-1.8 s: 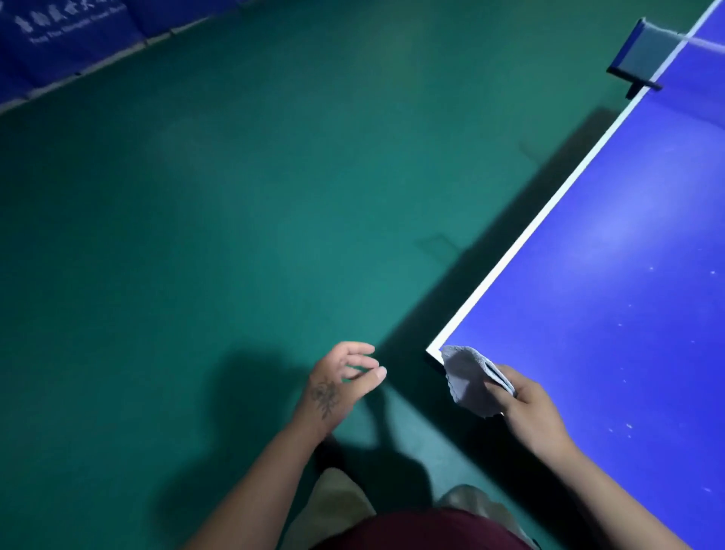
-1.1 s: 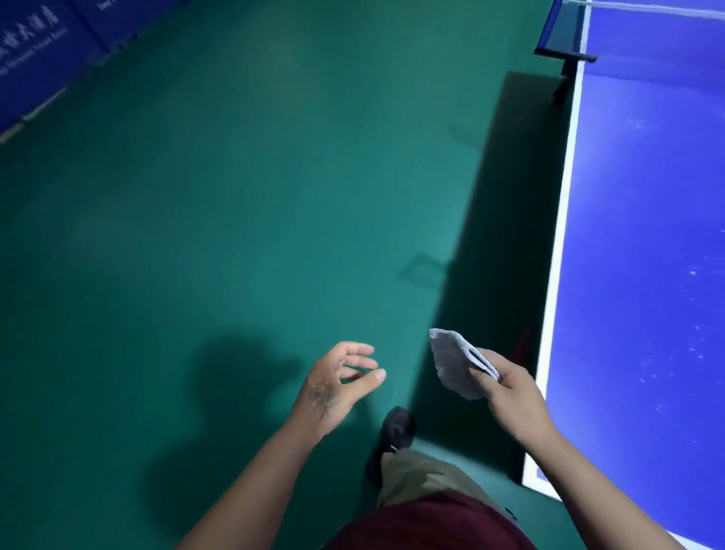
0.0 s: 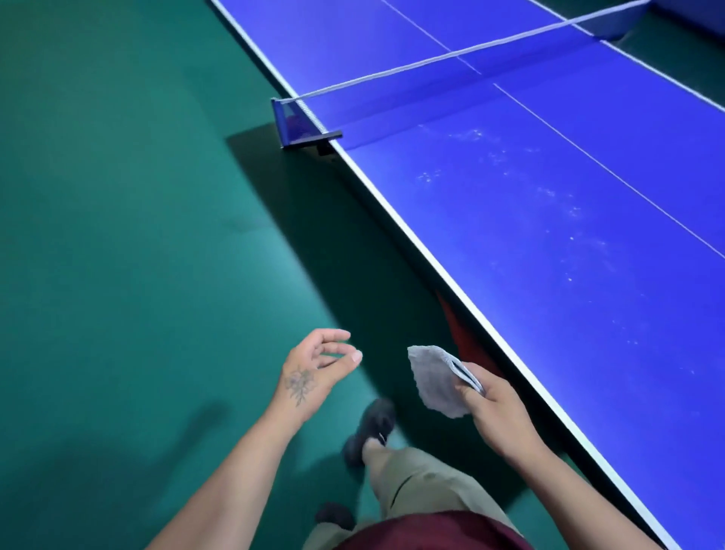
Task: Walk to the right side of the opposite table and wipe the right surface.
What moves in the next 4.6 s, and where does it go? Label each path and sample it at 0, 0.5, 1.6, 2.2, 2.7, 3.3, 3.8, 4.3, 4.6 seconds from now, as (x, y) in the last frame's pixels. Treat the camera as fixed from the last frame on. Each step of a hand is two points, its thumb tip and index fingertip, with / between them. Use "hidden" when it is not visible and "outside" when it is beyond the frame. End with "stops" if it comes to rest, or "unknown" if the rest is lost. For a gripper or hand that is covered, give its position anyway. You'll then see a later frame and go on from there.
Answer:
folded light gray cloth: (441, 380) (408, 224) (396, 135) (419, 121) (438, 139) (452, 121) (491, 108) (491, 116) (500, 95)
left hand: (358, 358)/(349, 343) (340, 199)/(336, 198) (371, 108)/(369, 114) (413, 94)/(413, 101) (441, 106)/(446, 96) (439, 103)/(447, 95) stops
right hand: (465, 392)/(440, 377) (422, 231)/(409, 221) (398, 143)/(399, 126) (396, 118)/(412, 117) (424, 136)/(442, 134) (439, 119)/(456, 114) (478, 103)/(496, 103) (478, 113)/(494, 111) (486, 90)/(501, 87)

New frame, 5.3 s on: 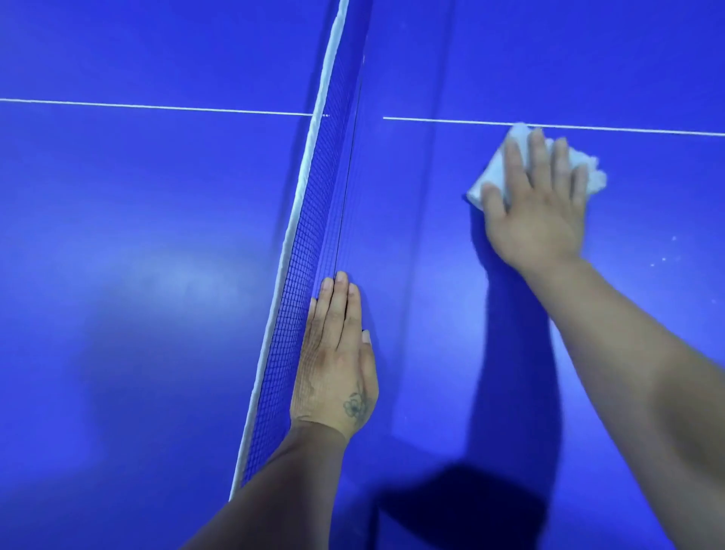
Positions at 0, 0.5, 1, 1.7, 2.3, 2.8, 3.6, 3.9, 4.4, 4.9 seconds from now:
folded light gray cloth: (535, 177) (510, 344) (405, 392) (485, 464) outside outside (552, 483) outside (611, 398) (718, 468)
left hand: (355, 330)/(344, 286) (351, 333)/(341, 286) (342, 374)/(331, 328) (355, 449)/(367, 405) (359, 456)/(368, 410) (362, 462)/(370, 411) (454, 439)/(437, 383) (484, 408)/(455, 349) (507, 371)/(476, 317) (498, 365)/(473, 315)
right hand: (493, 186)/(516, 142) (475, 366)/(480, 311) (355, 420)/(374, 356) (437, 480)/(471, 424) outside outside (509, 491)/(541, 440) outside (568, 408)/(604, 358) (669, 473)/(700, 420)

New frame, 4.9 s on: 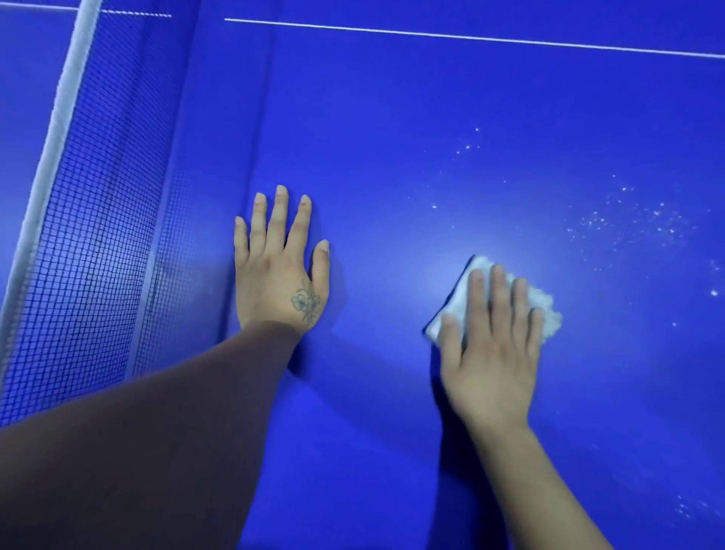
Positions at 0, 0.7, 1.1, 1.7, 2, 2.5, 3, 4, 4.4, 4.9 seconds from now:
folded light gray cloth: (492, 311) (449, 296) (492, 121) (515, 198) (491, 65) (488, 206) (574, 99) (526, 88) (641, 159) (535, 109)
left hand: (317, 238)/(296, 196) (303, 239)/(296, 199) (304, 238)/(295, 198) (304, 239)/(296, 199) (304, 238)/(295, 199) (347, 205)/(327, 171) (442, 173)/(416, 133) (429, 175)/(418, 134) stops
right hand: (457, 321)/(485, 277) (414, 315)/(435, 265) (458, 122)/(492, 89) (478, 211)/(505, 173) (455, 65)/(485, 34) (456, 221)/(477, 176) (540, 102)/(571, 65) (494, 104)/(505, 60) (606, 167)/(630, 132) (501, 130)/(515, 86)

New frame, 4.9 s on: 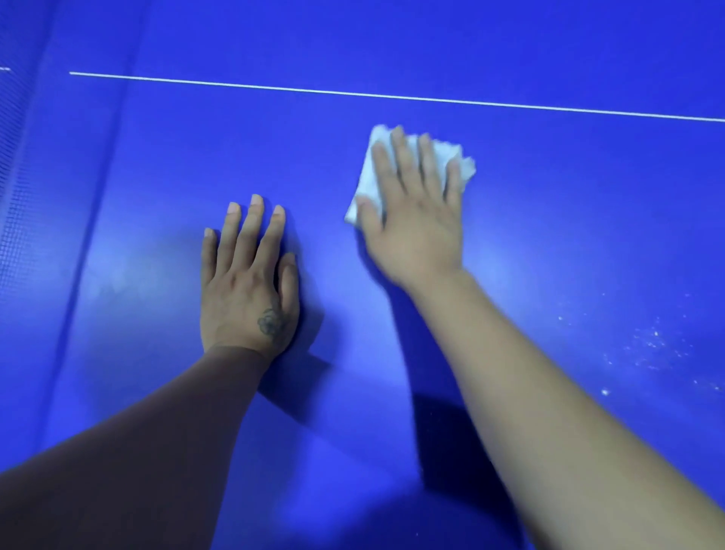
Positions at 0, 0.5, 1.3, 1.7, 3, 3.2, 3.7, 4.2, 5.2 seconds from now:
folded light gray cloth: (408, 177) (574, 214) (583, 297) (434, 302) (486, 538) (525, 439) outside (383, 541) outside
left hand: (280, 257)/(271, 208) (300, 257)/(270, 207) (301, 254)/(267, 206) (303, 259)/(268, 208) (271, 455)/(257, 401) (263, 456)/(257, 401) (266, 462)/(258, 405) (259, 466)/(259, 405) (428, 476)/(411, 421)
right hand: (368, 200)/(387, 149) (535, 217)/(570, 181) (540, 299)/(578, 260) (391, 318)/(420, 264) (443, 546)/(472, 485) (482, 434)/(527, 391) outside outside/(380, 498) outside

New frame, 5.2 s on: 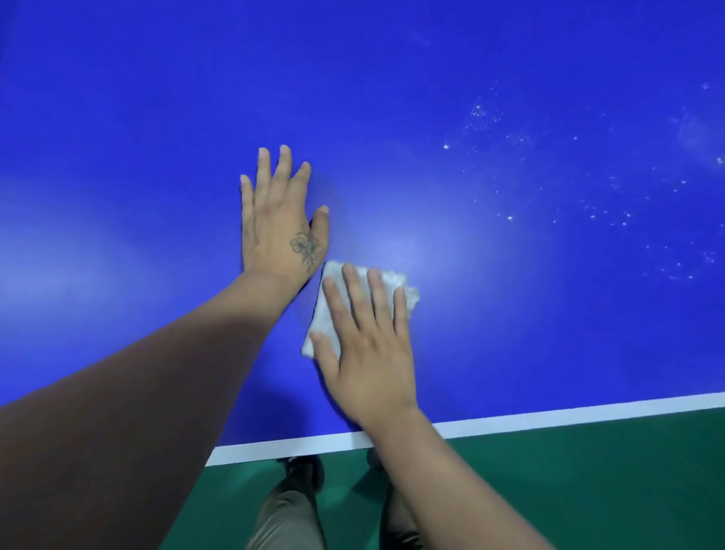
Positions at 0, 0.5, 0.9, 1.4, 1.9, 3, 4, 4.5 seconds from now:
folded light gray cloth: (358, 312) (483, 247) (417, 278) (488, 153) (456, 227) (523, 158) (498, 54) (420, 64)
left hand: (315, 204)/(298, 165) (358, 187)/(334, 148) (343, 183)/(334, 148) (340, 182)/(331, 150) (341, 184)/(333, 150) (334, 120)/(320, 108) (357, 87)/(337, 54) (355, 90)/(335, 58)
right hand: (326, 332)/(340, 279) (451, 254)/(475, 219) (388, 299)/(395, 250) (458, 157)/(484, 128) (429, 248)/(441, 202) (492, 172)/(507, 135) (469, 61)/(485, 34) (393, 82)/(395, 43)

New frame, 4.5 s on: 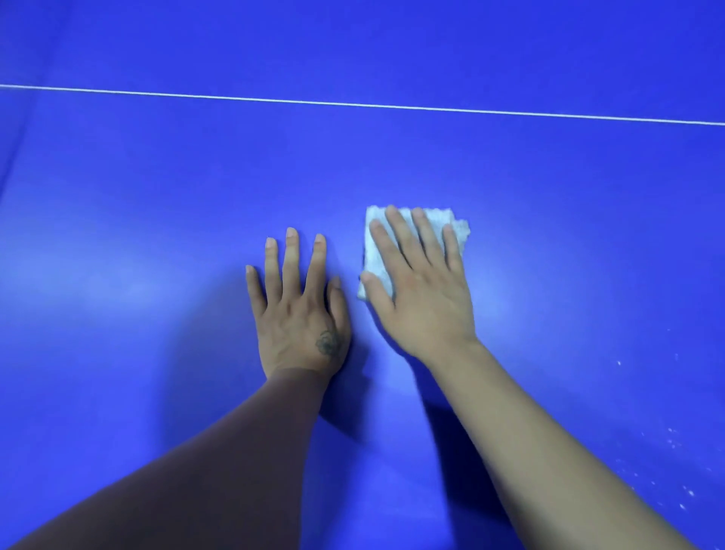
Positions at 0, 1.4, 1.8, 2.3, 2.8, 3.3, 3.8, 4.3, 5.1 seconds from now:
folded light gray cloth: (411, 252) (506, 144) (586, 265) (551, 156) (668, 260) (565, 217) (699, 240) (643, 375) (667, 484)
left hand: (327, 281)/(311, 238) (329, 282)/(311, 238) (439, 285)/(414, 242) (465, 303)/(441, 259) (464, 303)/(443, 257) (464, 302)/(445, 258) (466, 304)/(445, 258) (467, 303)/(445, 258) (464, 314)/(445, 273)
right hand: (375, 273)/(385, 223) (461, 154)/(490, 113) (537, 277)/(566, 230) (519, 160)/(531, 123) (632, 269)/(640, 226) (532, 232)/(539, 187) (663, 241)/(679, 203) (604, 389)/(611, 335) (626, 495)/(633, 436)

